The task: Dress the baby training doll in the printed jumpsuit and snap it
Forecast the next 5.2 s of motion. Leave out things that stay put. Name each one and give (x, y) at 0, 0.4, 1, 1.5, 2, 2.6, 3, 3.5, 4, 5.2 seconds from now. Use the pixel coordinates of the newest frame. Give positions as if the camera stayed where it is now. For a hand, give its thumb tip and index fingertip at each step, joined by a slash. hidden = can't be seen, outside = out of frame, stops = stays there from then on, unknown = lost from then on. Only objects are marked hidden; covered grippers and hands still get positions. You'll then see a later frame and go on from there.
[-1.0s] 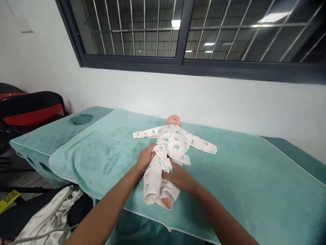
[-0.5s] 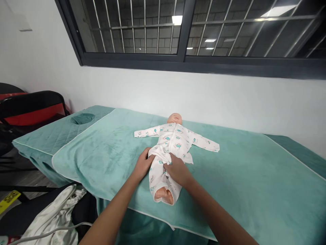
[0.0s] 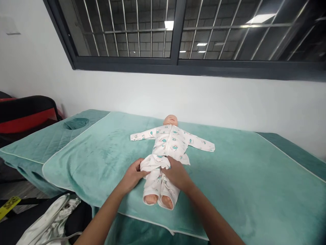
baby training doll: (167, 147) (167, 147) (167, 147) (170, 136) stops
printed baby pants: (160, 180) (159, 181) (159, 181) (162, 182) (162, 182) (162, 186) (164, 186) (168, 184) (169, 177) (170, 168)
printed long-sleeved baby top: (171, 140) (171, 140) (171, 140) (171, 139) (180, 142) (187, 131) stops
left hand: (150, 170)/(149, 165) (149, 163)/(150, 161) (149, 170)/(151, 162) (158, 153)/(159, 147) unknown
right hand: (163, 167)/(161, 162) (164, 169)/(165, 168) (164, 171)/(164, 168) (173, 158)/(173, 152) (211, 153)/(209, 156) (175, 179)/(177, 182) (181, 175)/(181, 176) (180, 168)/(177, 164) (173, 162)/(180, 161) (184, 142)/(181, 141)

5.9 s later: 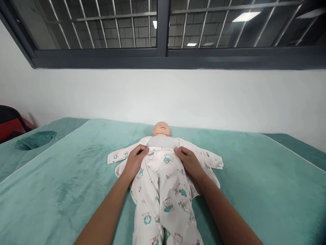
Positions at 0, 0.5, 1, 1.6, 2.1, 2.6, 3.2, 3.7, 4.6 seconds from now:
baby training doll: (162, 148) (162, 148) (162, 148) (162, 148) (162, 148) (161, 145) (161, 144) (161, 142) (160, 139)
printed baby pants: (162, 191) (163, 192) (162, 192) (159, 191) (161, 187) (158, 186) (156, 185) (160, 182) (158, 180)
left hand: (149, 148)/(146, 154) (148, 154)/(145, 160) (143, 173)/(147, 167) (143, 162)/(141, 162) (145, 157)/(147, 156) (149, 161)/(152, 163) (144, 160)/(147, 160) (144, 162)/(148, 160) (143, 161)/(143, 161)
right hand: (175, 148)/(180, 157) (179, 155)/(181, 161) (185, 170)/(183, 167) (181, 174)/(187, 172) (180, 156)/(186, 160) (179, 156)/(178, 163) (183, 184)/(176, 176) (174, 169)/(170, 169) (173, 161)/(168, 161)

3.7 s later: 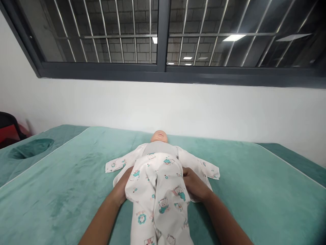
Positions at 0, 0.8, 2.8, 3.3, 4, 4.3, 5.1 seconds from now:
printed baby pants: (158, 194) (157, 191) (159, 195) (159, 197) (158, 197) (158, 195) (160, 187)
right hand: (173, 180)/(169, 180) (172, 172)/(167, 172) (174, 176)/(173, 179) (177, 177)/(171, 176) (177, 167)/(177, 166) (177, 166)/(179, 168) (174, 150)/(176, 153)

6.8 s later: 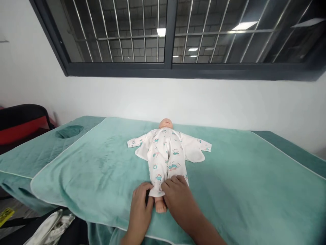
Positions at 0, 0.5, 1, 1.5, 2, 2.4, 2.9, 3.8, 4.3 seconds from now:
printed baby pants: (167, 163) (168, 166) (169, 166) (170, 167) (171, 166) (171, 166) (169, 180) stops
printed long-sleeved baby top: (183, 143) (183, 143) (183, 143) (183, 143) (183, 143) (183, 143) (183, 143) (165, 140) (169, 142)
left hand: (151, 195)/(154, 190) (152, 211)/(157, 207) (182, 211)/(184, 206) (150, 172)/(153, 167) (158, 163)/(163, 157) (159, 165)/(163, 161) (155, 166)/(157, 169) (139, 148)/(138, 150) (164, 143)/(163, 144)
right hand: (165, 192)/(164, 195) (185, 208)/(177, 203) (189, 207)/(186, 209) (199, 183)/(190, 175) (184, 161)/(181, 158) (190, 163)/(185, 165) (199, 175)/(189, 175) (178, 142)/(178, 141) (174, 147)/(174, 150)

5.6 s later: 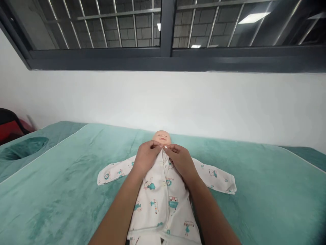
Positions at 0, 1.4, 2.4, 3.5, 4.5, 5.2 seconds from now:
printed long-sleeved baby top: (165, 189) (164, 188) (162, 191) (164, 192) (158, 195) (161, 198)
left hand: (162, 146)/(164, 149) (160, 153)/(162, 150) (162, 150)/(161, 147) (159, 152)/(162, 149) (157, 168)/(157, 172) (162, 164)/(159, 166)
right hand: (165, 149)/(164, 152) (166, 154)/(166, 155) (163, 155)/(163, 153) (165, 151)/(170, 155) (163, 171)/(166, 176) (167, 163)/(165, 169)

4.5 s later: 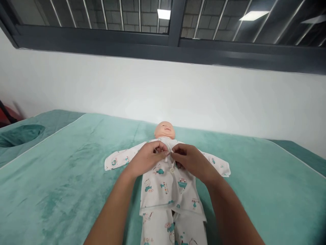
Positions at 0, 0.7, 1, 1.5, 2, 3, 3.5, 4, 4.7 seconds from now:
left hand: (169, 152)/(168, 157) (174, 149)/(170, 151) (174, 149)/(168, 152) (169, 154)/(169, 150) (166, 154)/(165, 151) (169, 176)/(166, 176) (173, 166)/(167, 174) (177, 166)/(171, 175) (178, 169)/(171, 176)
right hand: (173, 156)/(176, 160) (177, 149)/(174, 154) (173, 154)/(172, 151) (172, 156)/(173, 152) (171, 156)/(172, 152) (175, 178)/(177, 178) (177, 169)/(184, 178) (175, 163)/(180, 172) (175, 175)/(177, 168)

